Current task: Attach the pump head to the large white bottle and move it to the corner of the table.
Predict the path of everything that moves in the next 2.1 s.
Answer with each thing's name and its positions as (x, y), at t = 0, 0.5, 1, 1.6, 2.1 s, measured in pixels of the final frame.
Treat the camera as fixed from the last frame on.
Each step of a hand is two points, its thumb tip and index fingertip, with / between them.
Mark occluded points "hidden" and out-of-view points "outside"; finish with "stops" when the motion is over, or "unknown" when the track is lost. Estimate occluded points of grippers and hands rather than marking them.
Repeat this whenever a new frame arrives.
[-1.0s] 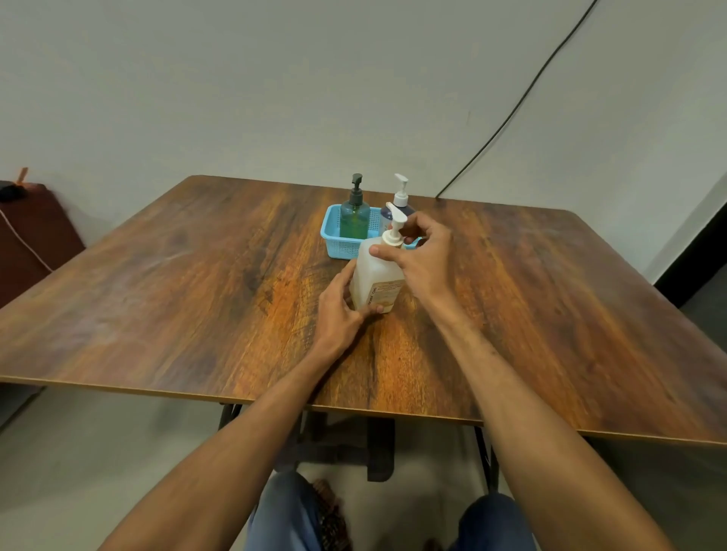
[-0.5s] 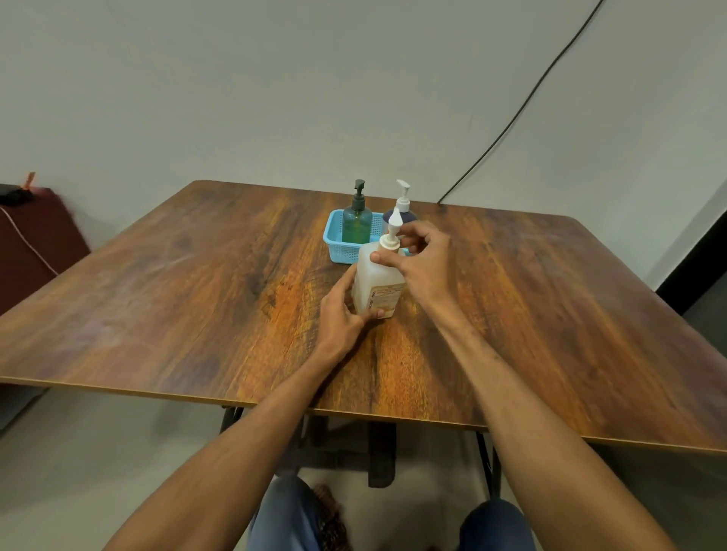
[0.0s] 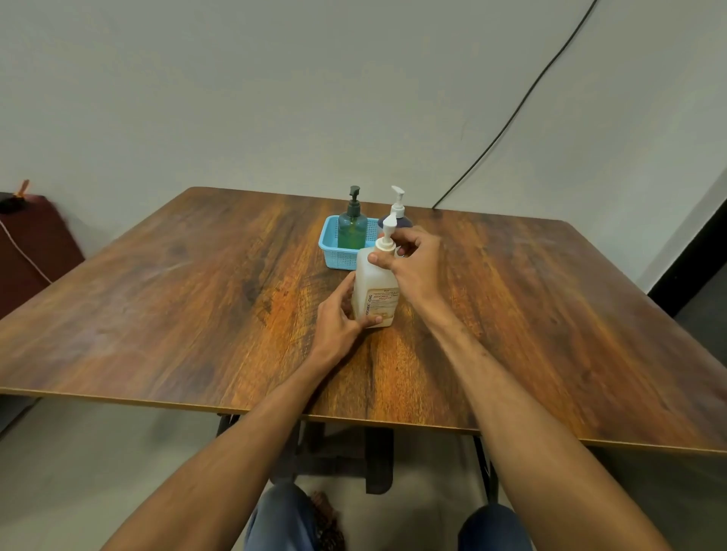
large white bottle: (376, 290) (382, 286) (404, 251) (543, 139) (574, 186)
white pump head: (387, 233) (387, 228) (415, 202) (549, 106) (575, 166)
left hand: (383, 317)/(362, 271) (394, 312)/(363, 264) (409, 263)/(391, 227) (552, 147)/(530, 122) (572, 203)/(561, 182)
right hand: (370, 253)/(384, 235) (381, 311)/(399, 268) (402, 265)/(411, 236) (536, 157)/(545, 135) (572, 196)/(574, 169)

